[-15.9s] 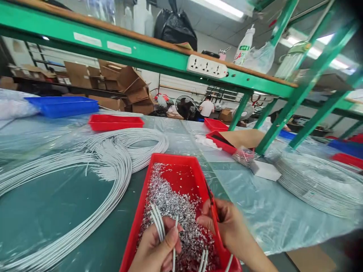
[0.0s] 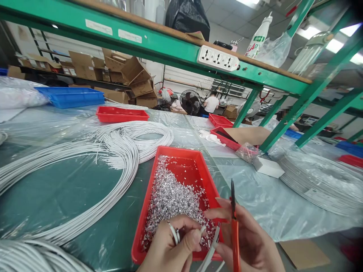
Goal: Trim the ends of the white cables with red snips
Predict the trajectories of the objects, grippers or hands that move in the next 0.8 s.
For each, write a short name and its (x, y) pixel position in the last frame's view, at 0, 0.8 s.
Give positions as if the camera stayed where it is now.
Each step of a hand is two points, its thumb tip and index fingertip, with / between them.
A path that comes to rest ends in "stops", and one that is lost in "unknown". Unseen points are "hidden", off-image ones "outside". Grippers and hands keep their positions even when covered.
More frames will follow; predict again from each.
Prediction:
left hand: (201, 224)/(201, 235) (206, 237)/(209, 254)
right hand: (218, 240)/(222, 203) (211, 239)/(212, 198)

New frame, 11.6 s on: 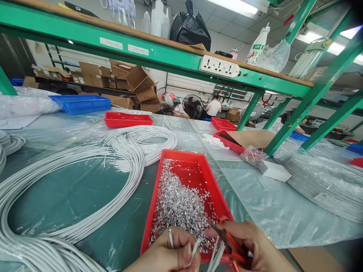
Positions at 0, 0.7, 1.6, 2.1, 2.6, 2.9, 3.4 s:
red-handled snips: (230, 243) (219, 238) hidden hidden hidden (214, 209) (225, 227)
bunch of white cables: (190, 251) (192, 240) (178, 243) (195, 246) (200, 244) (204, 240) (205, 252)
left hand: (196, 245)/(192, 271) (204, 227)/(196, 241) (191, 212)/(184, 225) (196, 221)/(189, 230) (196, 224)/(196, 242) (206, 231)/(202, 242) (210, 249)/(197, 266)
right hand: (214, 270)/(212, 257) (202, 233)/(226, 242) unknown

